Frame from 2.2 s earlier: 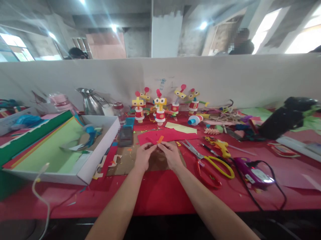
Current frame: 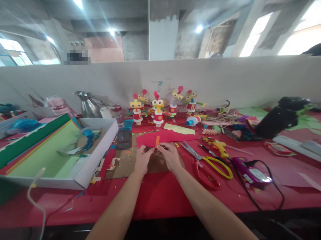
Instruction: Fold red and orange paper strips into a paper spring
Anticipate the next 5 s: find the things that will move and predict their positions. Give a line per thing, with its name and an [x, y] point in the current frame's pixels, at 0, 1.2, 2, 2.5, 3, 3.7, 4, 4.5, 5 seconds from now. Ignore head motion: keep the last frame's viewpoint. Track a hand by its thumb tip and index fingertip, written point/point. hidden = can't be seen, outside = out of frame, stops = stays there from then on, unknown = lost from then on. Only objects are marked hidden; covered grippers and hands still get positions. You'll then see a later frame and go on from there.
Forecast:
right hand: [158, 146]/[156, 145] [157, 147]/[157, 148] [154, 150]/[154, 148] [153, 151]/[151, 149] [155, 149]/[153, 147] stops

